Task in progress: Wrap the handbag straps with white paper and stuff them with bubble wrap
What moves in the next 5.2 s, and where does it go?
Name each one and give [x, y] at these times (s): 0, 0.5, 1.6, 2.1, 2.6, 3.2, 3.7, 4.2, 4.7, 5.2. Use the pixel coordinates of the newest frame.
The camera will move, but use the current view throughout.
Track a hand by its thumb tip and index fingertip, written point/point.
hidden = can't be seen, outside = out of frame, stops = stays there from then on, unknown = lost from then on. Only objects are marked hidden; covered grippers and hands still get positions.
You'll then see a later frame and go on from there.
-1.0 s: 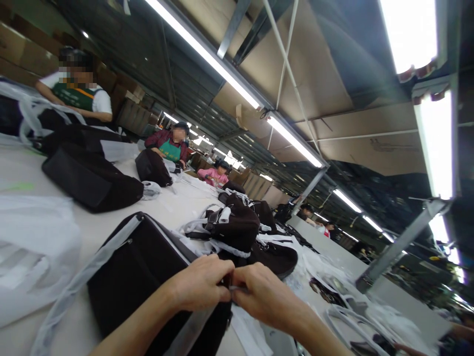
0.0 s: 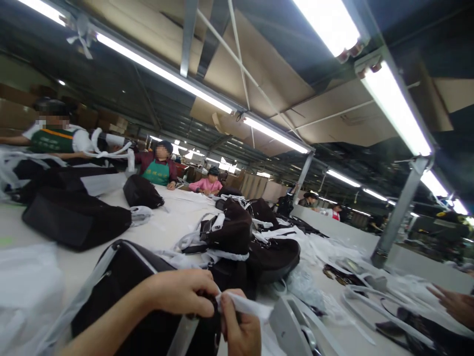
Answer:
black handbag: [142, 305] [151, 304] [149, 306] [147, 309] [141, 306] [139, 308] [141, 311] [142, 314] [141, 317] [140, 320]
white paper strip: [244, 306] [265, 324] [249, 294] [248, 290] [234, 275] [226, 271] [228, 271] [218, 298] hidden hidden
left hand: [209, 309]/[220, 315] [227, 327]/[238, 328] [219, 308]/[222, 313] [220, 301]/[222, 308] [214, 294]/[212, 312] [210, 290]/[209, 302] [211, 291]/[215, 304] [212, 302]/[216, 314] [214, 308]/[217, 311] [209, 301]/[212, 309]
right hand: [226, 293]/[216, 307] [239, 307]/[233, 322] [233, 309]/[225, 308] [230, 305]/[229, 319] [220, 293]/[221, 301] [219, 293]/[223, 314] [221, 294]/[218, 301] [225, 296]/[222, 306] [221, 300]/[217, 308] [220, 290]/[218, 302]

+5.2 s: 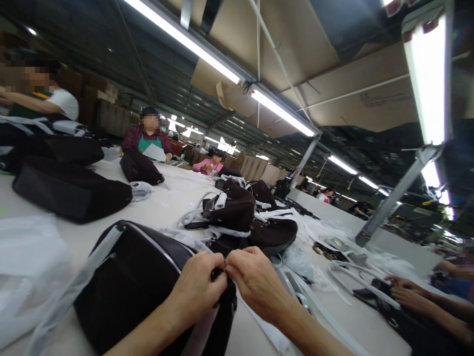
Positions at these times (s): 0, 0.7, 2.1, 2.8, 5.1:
black handbag: [151, 291] [150, 287] [149, 284] [150, 277] [205, 279]
white paper strip: hidden [228, 271] hidden [228, 273] [241, 263]
left hand: [219, 275]/[222, 282] [219, 278]/[232, 275] [222, 282]/[226, 284] [219, 280]/[224, 281] [225, 265]/[225, 268]
right hand: [229, 264]/[227, 275] [231, 268]/[231, 273] [230, 279]/[230, 276] [234, 281]/[227, 281] [342, 312]/[343, 324]

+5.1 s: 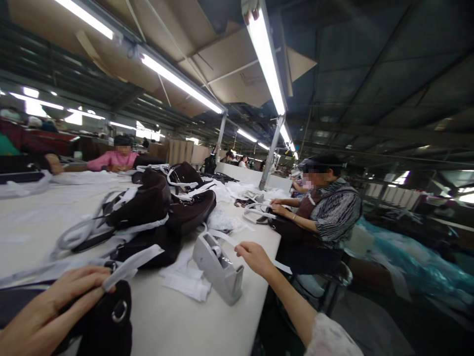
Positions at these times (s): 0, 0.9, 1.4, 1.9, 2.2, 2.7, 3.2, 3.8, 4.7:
black handbag: [63, 321] outside outside outside outside outside outside outside outside
white paper strip: [133, 265] [136, 261] [126, 260] [120, 263] [128, 267] [124, 268] [120, 268] [120, 264] [120, 259]
left hand: [101, 283]/[110, 284] [97, 290]/[108, 304] [90, 294]/[99, 308] [90, 289]/[91, 316] [89, 293]/[86, 318] [91, 296]/[72, 317] [89, 297]/[87, 310] [90, 290]/[82, 309] [85, 289]/[82, 303]

